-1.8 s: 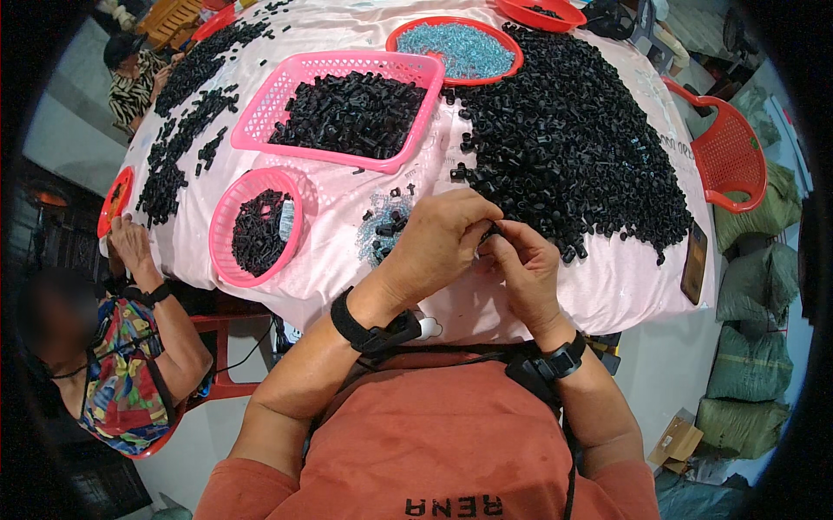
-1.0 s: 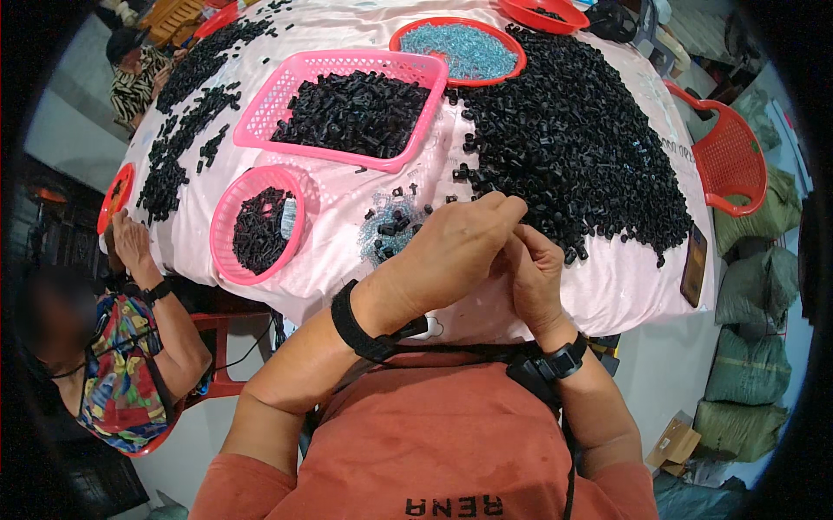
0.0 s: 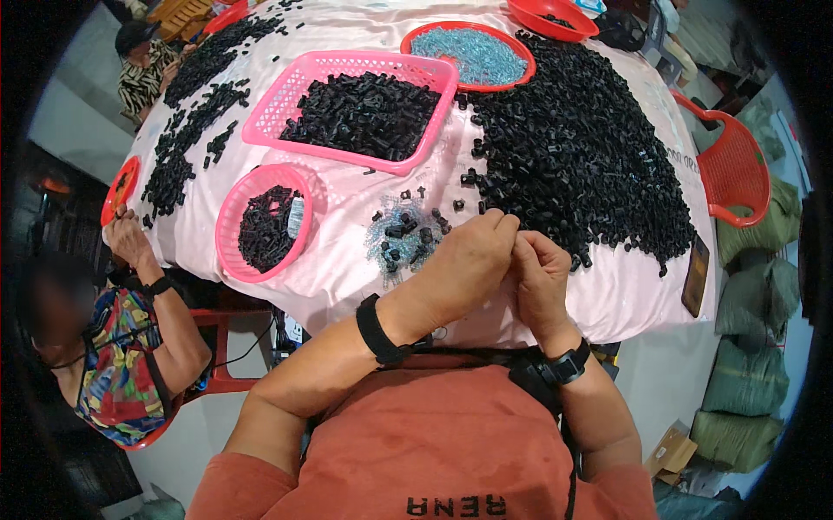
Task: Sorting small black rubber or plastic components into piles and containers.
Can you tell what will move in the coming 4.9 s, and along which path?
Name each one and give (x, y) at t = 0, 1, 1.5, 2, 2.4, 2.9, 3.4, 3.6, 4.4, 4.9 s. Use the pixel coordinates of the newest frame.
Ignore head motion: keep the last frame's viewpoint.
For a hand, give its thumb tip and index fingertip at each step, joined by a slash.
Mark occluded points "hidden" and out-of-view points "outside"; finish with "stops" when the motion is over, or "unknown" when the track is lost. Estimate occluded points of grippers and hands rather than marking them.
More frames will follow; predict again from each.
small black plastic component: hidden hidden hidden hidden hidden (501, 214) (513, 235) (513, 234) (522, 229) (520, 228)
left hand: (503, 256)/(515, 227) (467, 170)/(468, 141) (468, 213)/(472, 206) (484, 225)/(489, 219) (480, 212)/(489, 203) (482, 216)/(489, 203) (443, 200)/(448, 190) (433, 205)/(437, 197) (472, 215)/(479, 213) (471, 212)/(473, 208)
right hand: (513, 239)/(501, 241) (539, 228)/(512, 228) (539, 230)/(528, 212) (544, 230)/(537, 204) (539, 232)/(534, 204) (515, 237)/(515, 213) (517, 236)/(516, 229) (515, 236)/(514, 227) (521, 234)/(517, 217) (518, 234)/(513, 219)

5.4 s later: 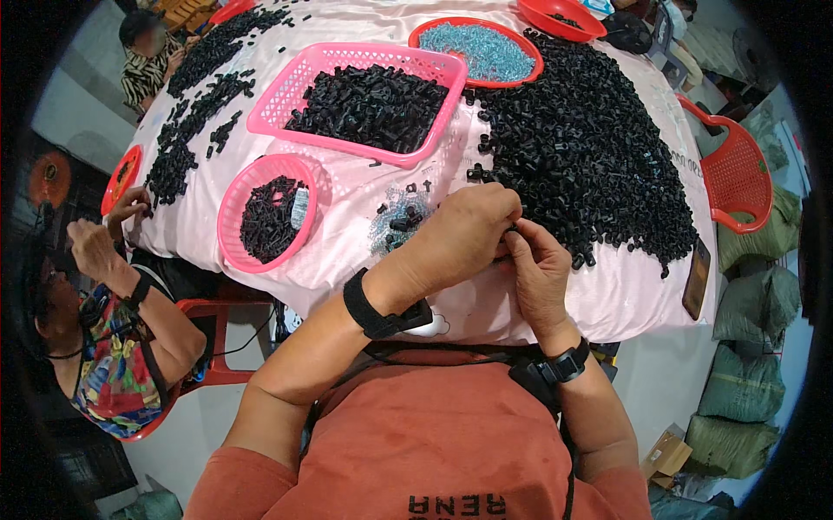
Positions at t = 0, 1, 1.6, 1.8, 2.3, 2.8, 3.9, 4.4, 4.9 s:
left hand: (511, 219)/(511, 213) (398, 197)/(408, 188) (433, 192)/(444, 183) (437, 191)/(446, 184) (458, 188)/(458, 189) (460, 192)/(464, 187) (459, 189)/(458, 184) (480, 199)/(486, 197) (478, 207)/(483, 204)

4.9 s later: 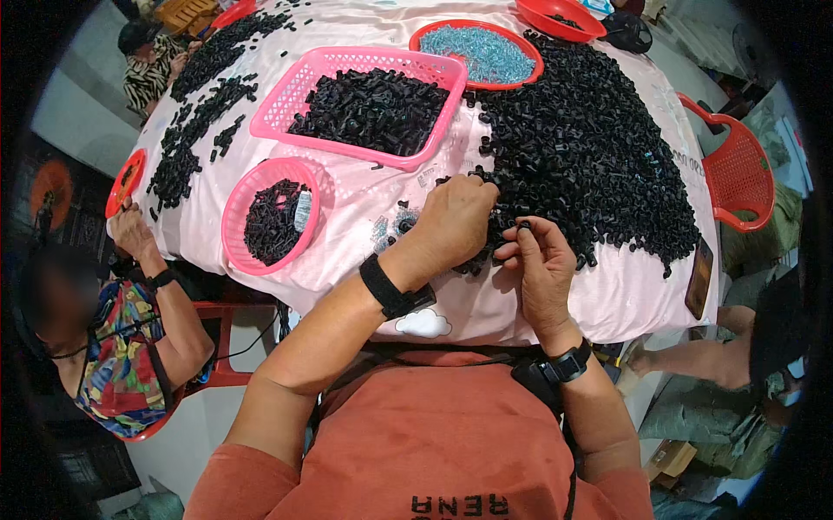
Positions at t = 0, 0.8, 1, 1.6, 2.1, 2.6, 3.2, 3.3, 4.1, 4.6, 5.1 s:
small black plastic component: (525, 225) (521, 226) (520, 225) (520, 225) hidden hidden (515, 228) (517, 229) (521, 227) (518, 241) hidden
left hand: (480, 209)/(485, 206) (511, 237)/(510, 220) (519, 229)/(513, 220) (514, 235)/(518, 218) (520, 225)/(519, 216) (516, 219)/(515, 214) (511, 221)/(506, 211) (514, 222)/(509, 215) (513, 238)/(513, 228) (512, 251)/(519, 222) (517, 253)/(513, 234)
right hand: (522, 229)/(518, 218) (517, 232)/(512, 220) (516, 233)/(509, 222) (517, 232)/(508, 221) (521, 233)/(510, 225) (520, 233)/(509, 223) (517, 234)/(511, 224) (517, 234)/(510, 224) (526, 230)/(513, 227) (523, 228)/(510, 230) (524, 231)/(509, 235)

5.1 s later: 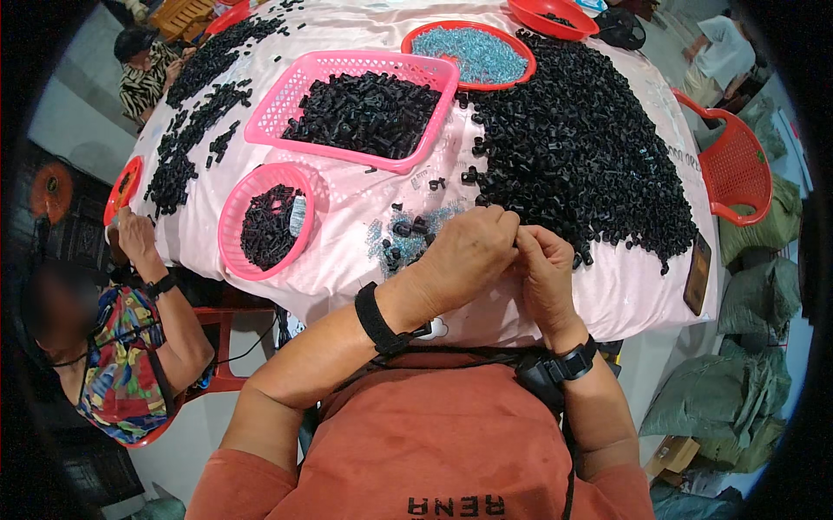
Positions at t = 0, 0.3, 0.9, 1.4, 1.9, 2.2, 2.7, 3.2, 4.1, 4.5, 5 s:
left hand: (512, 254)/(508, 234) (515, 245)/(510, 225) (475, 205)/(478, 202) (478, 202)/(477, 197) (505, 225)/(503, 222) (446, 188)/(451, 183) (446, 197)/(447, 192) (455, 194)/(458, 189) (514, 220)/(519, 212) (511, 227)/(515, 221) (512, 226)/(499, 228)
right hand: (518, 231)/(504, 235) (532, 225)/(510, 234) (531, 225)/(515, 218) stops

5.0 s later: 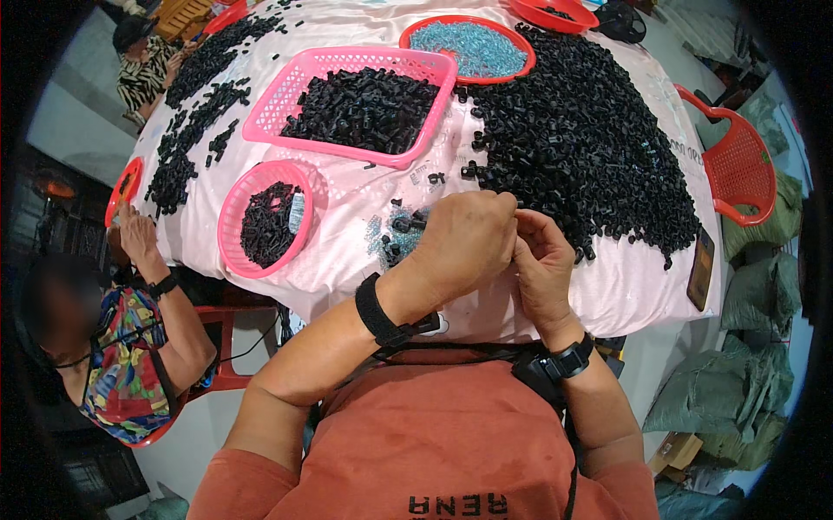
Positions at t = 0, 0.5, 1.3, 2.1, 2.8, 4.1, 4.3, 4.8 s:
left hand: (512, 220)/(499, 222) (509, 220)/(494, 221) (449, 194)/(450, 191) (472, 205)/(480, 203) (476, 209)/(480, 206) (511, 209)/(513, 204) (512, 210)/(516, 206) (519, 215)/(518, 215)
right hand: (509, 234)/(514, 211) (507, 236)/(511, 214) (517, 227)/(515, 214) (526, 223)/(526, 212) (527, 222)/(527, 210) (518, 228)/(515, 214) stops

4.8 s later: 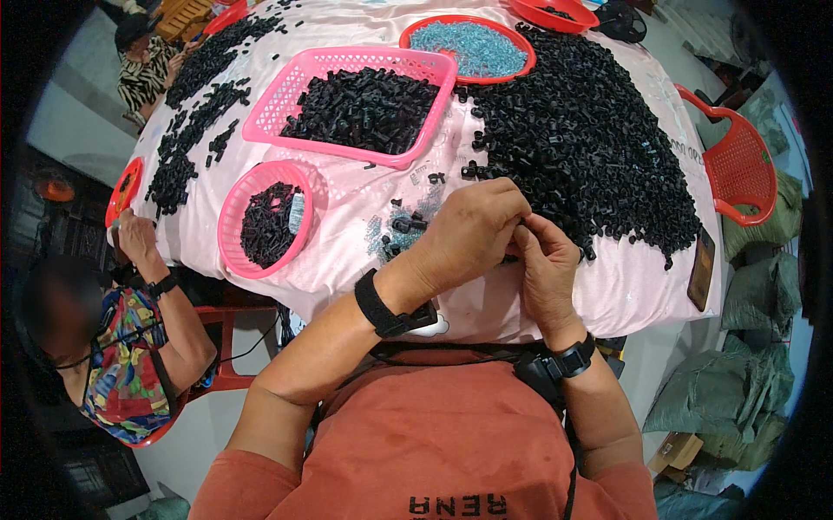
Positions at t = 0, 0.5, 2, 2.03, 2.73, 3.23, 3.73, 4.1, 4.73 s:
left hand: (520, 215)/(519, 215) (521, 217)/(523, 212) (509, 239)/(518, 213) (509, 239)/(518, 214) (410, 98)/(407, 75) (467, 229)/(471, 224) (491, 244)/(500, 232) (503, 219)/(503, 211) (488, 248)/(493, 241)
right hand: (519, 227)/(513, 213) (524, 225)/(515, 215) (521, 226)/(509, 224) (521, 226)/(509, 225) (544, 217)/(526, 211) (546, 219)/(532, 207) (545, 218)/(533, 204) (518, 228)/(515, 211) (522, 226)/(521, 206)

